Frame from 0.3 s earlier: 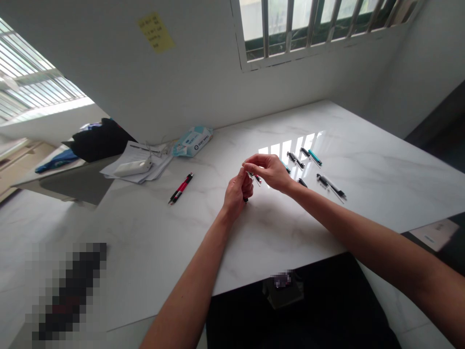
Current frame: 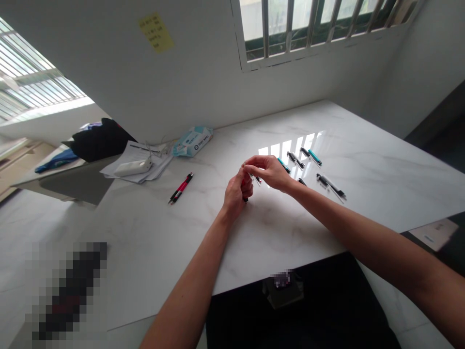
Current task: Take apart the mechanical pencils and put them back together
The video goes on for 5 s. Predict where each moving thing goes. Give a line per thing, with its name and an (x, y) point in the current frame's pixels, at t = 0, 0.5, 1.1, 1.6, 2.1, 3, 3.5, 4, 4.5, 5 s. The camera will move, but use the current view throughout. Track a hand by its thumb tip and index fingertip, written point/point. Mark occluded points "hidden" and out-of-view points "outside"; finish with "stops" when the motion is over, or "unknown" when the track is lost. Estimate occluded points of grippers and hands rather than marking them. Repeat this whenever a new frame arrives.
red pencil barrel: (245, 191) (245, 188) (234, 181) (231, 182) (231, 180) (225, 180) (225, 181) (224, 181) (226, 181) (229, 181)
thin pencil refill tube: hidden hidden hidden (257, 181) (257, 182) (243, 172) (242, 172) (241, 172) (243, 174) (246, 174)
left hand: (245, 165)/(243, 184) (246, 166)/(249, 179) (246, 168)/(246, 167) (246, 169)/(244, 170) (244, 168)/(245, 171) (239, 166)/(239, 169) (240, 167)/(240, 167) (235, 165)/(235, 166) (241, 167)/(241, 169) (244, 169)/(244, 170)
right hand: (244, 168)/(243, 169) (244, 167)/(246, 166) (250, 161)/(250, 161) (244, 173)/(247, 171) (246, 171)/(250, 168) (243, 173)/(245, 177) (242, 173)/(246, 180) (242, 174)/(245, 181) (243, 174)/(246, 180) (244, 172)/(247, 178)

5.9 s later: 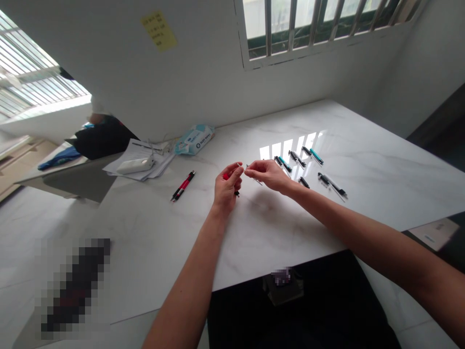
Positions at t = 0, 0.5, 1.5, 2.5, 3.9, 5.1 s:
red pencil barrel: (228, 178) (228, 178) (226, 184) (247, 184) (289, 188) (309, 166)
thin pencil refill tube: (248, 173) (248, 173) (248, 178) (316, 182) hidden (318, 195)
left hand: (245, 168)/(241, 165) (242, 166)/(242, 167) (229, 164)/(229, 167) (260, 180)/(259, 187) (285, 170)/(292, 174) (261, 188)/(259, 167)
right hand: (244, 171)/(248, 177) (244, 172)/(247, 177) (243, 177)/(246, 181) (313, 176)/(309, 178) (298, 198)/(298, 191) (310, 172)/(311, 171)

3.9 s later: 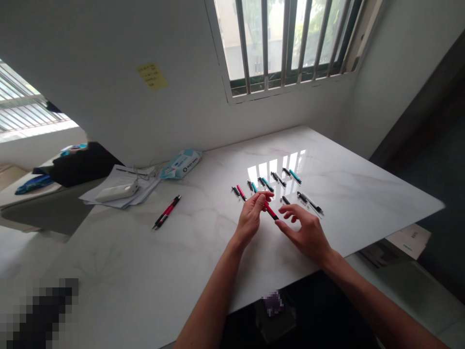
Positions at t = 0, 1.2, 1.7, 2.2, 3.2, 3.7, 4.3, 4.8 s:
red pencil barrel: (270, 211) (287, 190) (300, 200) (292, 207) (290, 207) (289, 207) hidden hidden
left hand: (266, 194)/(273, 197) (246, 211)/(244, 191) (252, 209)/(247, 192) (259, 206)/(255, 193) (266, 208)/(263, 193) (257, 205)/(256, 193) (191, 204)/(192, 197) (167, 212)/(171, 205)
right hand: (279, 221)/(279, 214) (289, 194)/(291, 193) (302, 206)/(301, 206) (296, 209)/(296, 210) (280, 206)/(278, 209) (292, 211)/(291, 213) (269, 199)/(267, 202) (249, 183)/(247, 185)

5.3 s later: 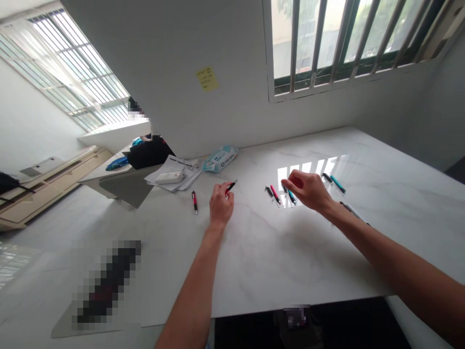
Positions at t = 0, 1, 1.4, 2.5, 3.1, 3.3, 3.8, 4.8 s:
red mechanical pencil: (227, 190) (265, 200) (268, 198) (254, 200) (268, 201) (269, 200) (271, 196) (281, 206)
black pencil grip section: (232, 185) (271, 198) (273, 197) (256, 188) (264, 189) (268, 190) (276, 191) (276, 189)
left hand: (228, 192)/(233, 183) (271, 196)/(272, 205) (278, 201)/(274, 203) (257, 193)/(263, 190) (275, 201)/(273, 207) (276, 201)/(275, 208) (275, 198)/(278, 208) (282, 202)/(277, 204)
right hand: (282, 181)/(294, 189) (274, 195)/(277, 199) (274, 194)/(274, 194) (302, 209)/(295, 210) (271, 197)/(294, 199) (271, 194)/(293, 200) (274, 198)/(279, 195) (275, 193)/(268, 184)

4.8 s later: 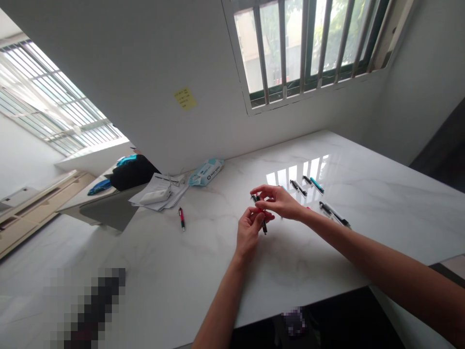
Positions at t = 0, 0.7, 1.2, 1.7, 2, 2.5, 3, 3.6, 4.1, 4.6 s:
black pencil grip section: (257, 200) (256, 202) (257, 201) (256, 200) (257, 200) (256, 194) (266, 183) (290, 217) (288, 218) (287, 223)
right hand: (256, 204)/(250, 195) (256, 207)/(248, 197) (258, 204)/(249, 192) (258, 204)/(248, 193) (258, 203)/(250, 193) (258, 201)/(255, 188) (268, 186)/(264, 175) (287, 213)/(285, 210) (287, 208)/(285, 212) (291, 213)/(287, 218)

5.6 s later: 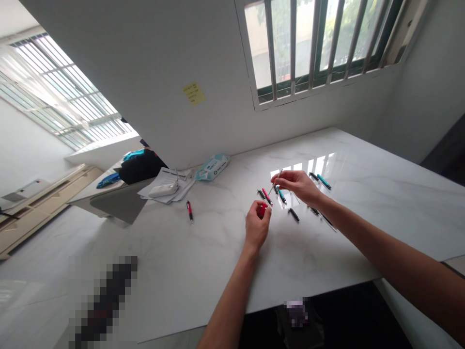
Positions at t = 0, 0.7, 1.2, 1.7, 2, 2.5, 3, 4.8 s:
red mechanical pencil: (261, 210) (248, 209) (274, 215) (273, 215) (274, 215) (275, 215) (279, 216) (267, 197)
thin pencil refill tube: (270, 191) (264, 204) (299, 194) (300, 196) hidden hidden hidden (307, 230)
left hand: (272, 205)/(268, 209) (260, 200)/(259, 201) (282, 216)/(283, 216) (281, 216)/(282, 215) (283, 216)/(283, 216) (284, 216)/(285, 215) (285, 217)/(287, 216) (267, 194)/(272, 190)
right hand: (275, 182)/(272, 184) (270, 207)/(268, 206) (297, 194)/(295, 194) (303, 198)/(298, 198) (299, 203)/(296, 204) (301, 204)/(299, 205) (304, 215)/(303, 216) (281, 199)/(287, 200)

